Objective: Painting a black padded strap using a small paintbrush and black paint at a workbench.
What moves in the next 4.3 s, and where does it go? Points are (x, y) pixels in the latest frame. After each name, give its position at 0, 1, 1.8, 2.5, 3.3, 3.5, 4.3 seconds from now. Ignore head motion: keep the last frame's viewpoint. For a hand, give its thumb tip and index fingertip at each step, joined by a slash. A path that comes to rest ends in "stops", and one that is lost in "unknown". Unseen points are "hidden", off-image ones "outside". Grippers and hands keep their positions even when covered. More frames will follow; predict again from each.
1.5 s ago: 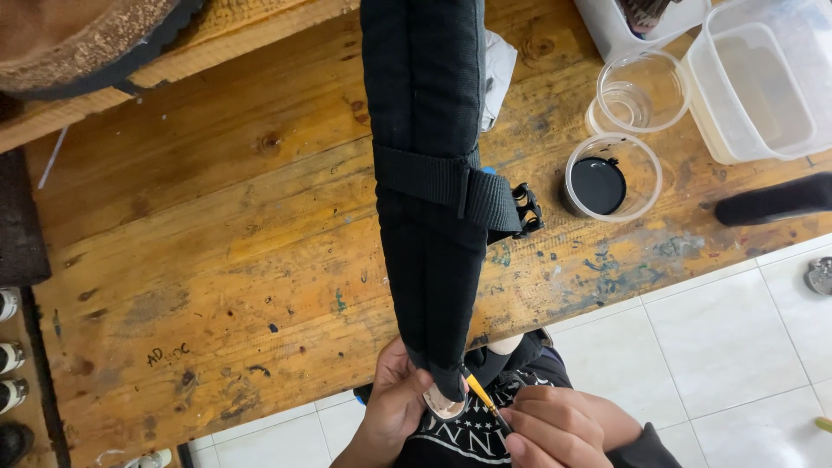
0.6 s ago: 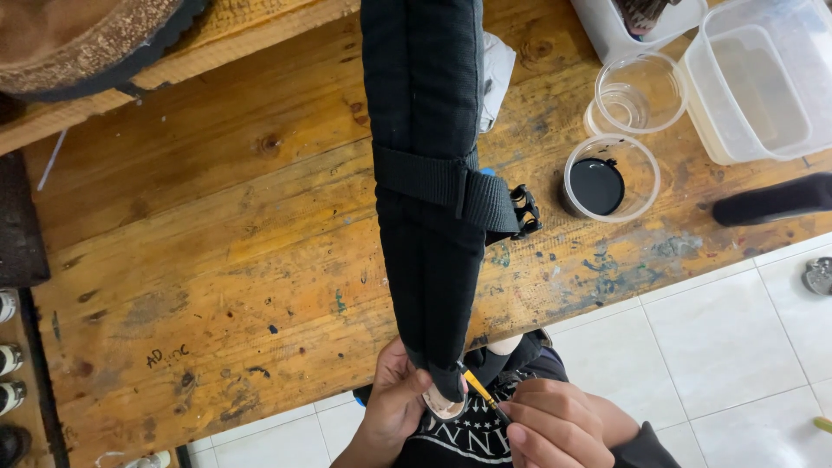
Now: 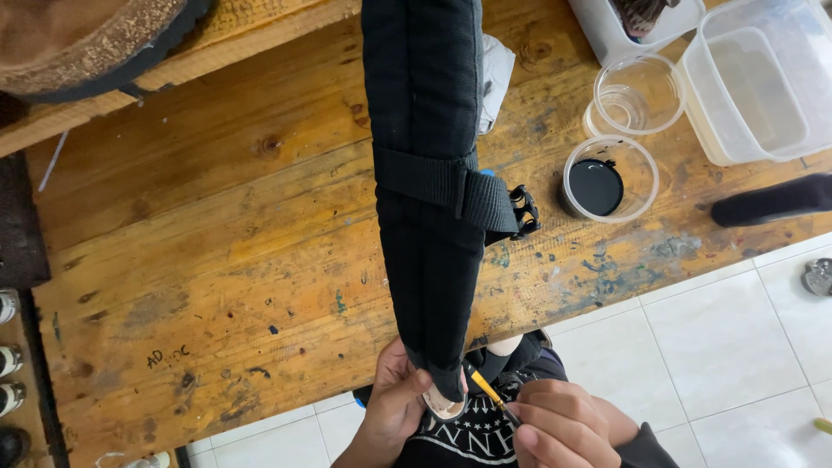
black padded strap: (428, 189) (433, 189) (438, 190) stops
right hand: (517, 422)/(519, 421) (513, 420)/(516, 414) (511, 425)/(506, 419) (504, 434)/(503, 425) (505, 430)/(510, 424) (505, 437)/(513, 427) (512, 426)/(509, 419)

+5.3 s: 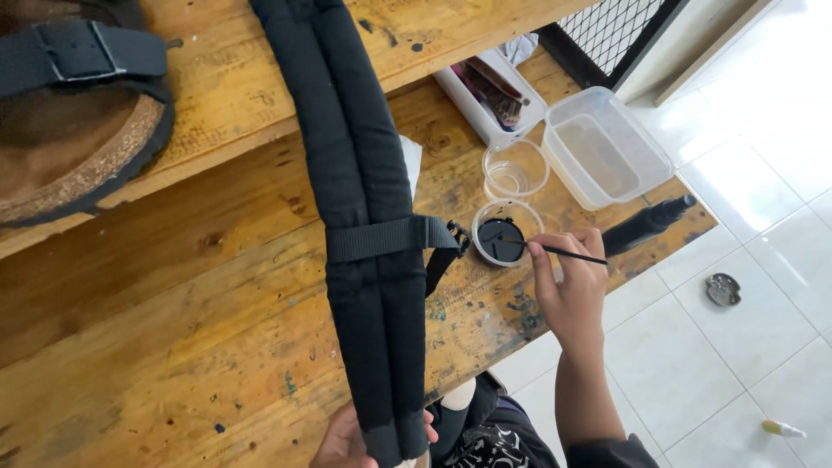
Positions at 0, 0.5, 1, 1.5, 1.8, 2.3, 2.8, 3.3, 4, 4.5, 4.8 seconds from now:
black padded strap: (372, 227) (362, 223) (353, 224) (374, 239) (381, 239) (386, 242) (384, 249) stops
small paintbrush: (551, 250) (548, 242) (557, 243) (579, 306) (619, 341) (472, 451) (463, 448) (458, 448) (453, 451) (457, 454) (453, 443)
left hand: (370, 454)/(408, 398) (381, 434)/(416, 395) (384, 434)/(407, 389) (386, 435)/(409, 402) (393, 438)/(410, 409) (402, 434)/(412, 426) (403, 434)/(412, 421) (400, 437)/(411, 427) stops
right hand: (532, 243)/(531, 244) (530, 238)/(530, 241) (536, 236)/(533, 239) (564, 282)/(564, 284) (616, 322)/(600, 313) outside/(482, 446) (485, 464)/(475, 449) (494, 464)/(475, 449) outside/(455, 453) (467, 467)/(466, 452) (490, 456)/(467, 447)

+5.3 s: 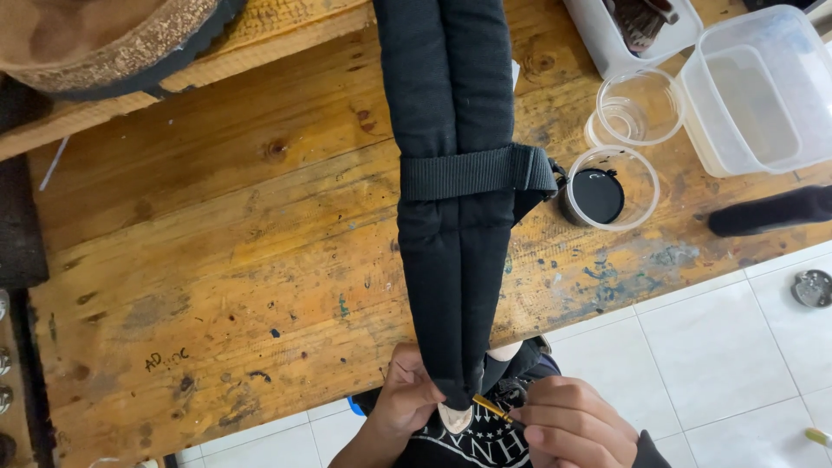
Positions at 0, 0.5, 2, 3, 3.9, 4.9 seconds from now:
black padded strap: (456, 185) (451, 184) (437, 173) (460, 180) stops
small paintbrush: (516, 424) hidden (667, 289) (547, 415) (505, 422) (506, 417)
left hand: (446, 387)/(456, 374) (441, 391)/(457, 367) (430, 386)/(454, 339) (437, 400)/(453, 346) (442, 402)/(455, 357) (438, 402)/(451, 353)
right hand: (528, 429)/(532, 426) (664, 419)/(642, 389) (650, 258)/(654, 252) (574, 441)/(568, 431) (511, 450)/(512, 429) (513, 437)/(513, 421)

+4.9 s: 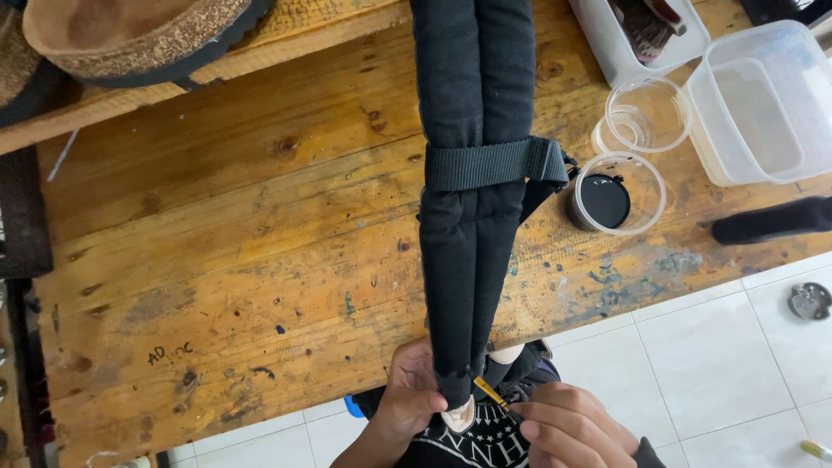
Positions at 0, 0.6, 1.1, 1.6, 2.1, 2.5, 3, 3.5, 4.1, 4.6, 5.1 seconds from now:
black padded strap: (476, 181) (477, 180) (478, 180) (478, 181) (475, 181) (473, 181) (465, 178) (446, 170) (447, 170) (455, 173) (477, 177)
small paintbrush: (515, 415) (505, 424) (502, 424) (511, 417) (512, 416) (517, 413) (575, 382) (671, 233) (685, 235) (674, 295) (533, 421)
left hand: (445, 399)/(458, 351) (447, 399)/(456, 357) (449, 398)/(456, 363) (449, 400)/(455, 358) (447, 398)/(455, 344) (446, 395)/(457, 349) (440, 402)/(456, 338) (444, 384)/(456, 344) (432, 391)/(458, 339) (447, 402)/(455, 354) (465, 405)/(454, 366)
right hand: (521, 434)/(522, 419) (511, 449)/(515, 430) (506, 448)/(507, 432) (524, 429)/(520, 425) (521, 428)/(518, 422) (538, 427)/(523, 419) (634, 428)/(603, 401) (651, 212)/(637, 210) (670, 214)/(651, 213) (671, 267)/(659, 252) (543, 444)/(541, 437)

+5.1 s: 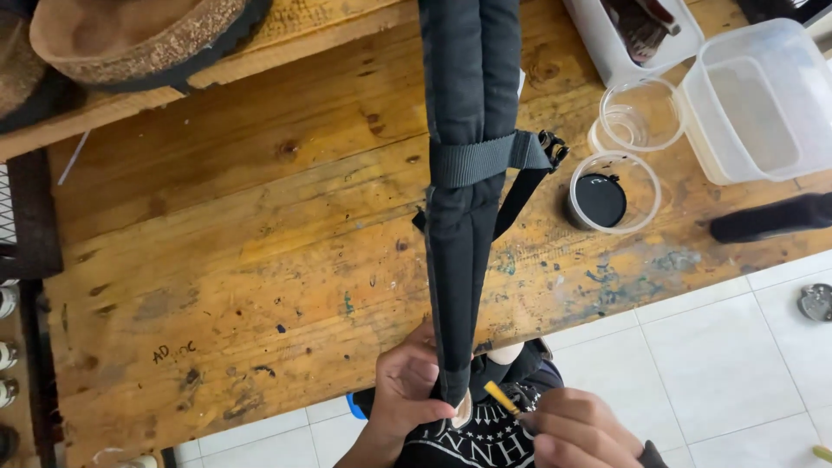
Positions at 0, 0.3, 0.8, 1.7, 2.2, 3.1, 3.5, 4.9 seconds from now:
small paintbrush: (525, 420) (512, 423) (511, 419) (506, 426) (501, 432) (501, 428) (502, 429) (506, 414)
right hand: (534, 442)/(533, 436) (524, 449)/(520, 433) (517, 436)/(519, 423) (514, 435)/(514, 434) (509, 451)/(507, 439) (503, 444)/(503, 434) (505, 443)/(509, 432) (519, 432)/(515, 425)

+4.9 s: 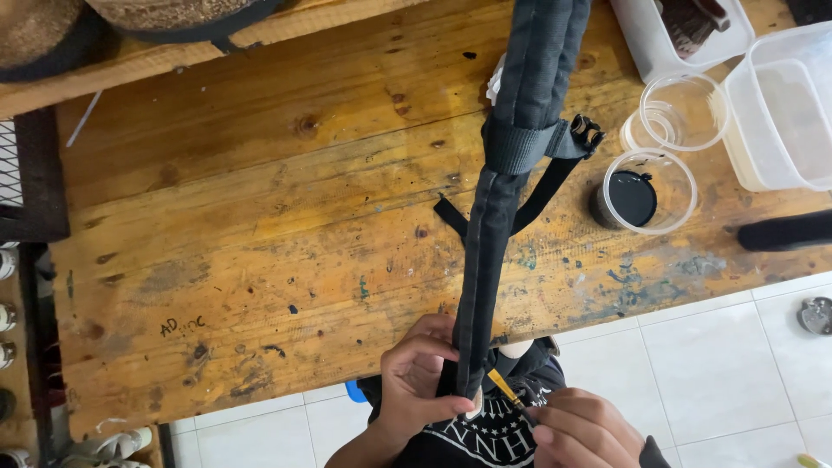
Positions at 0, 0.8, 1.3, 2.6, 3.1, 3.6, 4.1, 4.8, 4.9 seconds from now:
black padded strap: (506, 173) (502, 172) (500, 170) (503, 170) (474, 161) (479, 158) (473, 160) (480, 165) (484, 167)
small paintbrush: (526, 412) (520, 422) (542, 431) (581, 398) (720, 231) (704, 214) (729, 285) (708, 306) (705, 294)
left hand: (474, 400)/(458, 359) (476, 401)/(461, 359) (475, 398)/(459, 359) (472, 403)/(465, 359) (456, 381)/(467, 321) (469, 387)/(463, 326) (464, 378)/(473, 325) (461, 383)/(476, 338) (456, 388)/(471, 333)
right hand: (539, 432)/(536, 424) (526, 440)/(529, 435) (542, 457)/(546, 445) (648, 460)/(621, 431) (694, 201)/(693, 219) (681, 190)/(681, 207) (715, 243)/(714, 262) (687, 263)/(698, 281) (690, 250)/(693, 273)

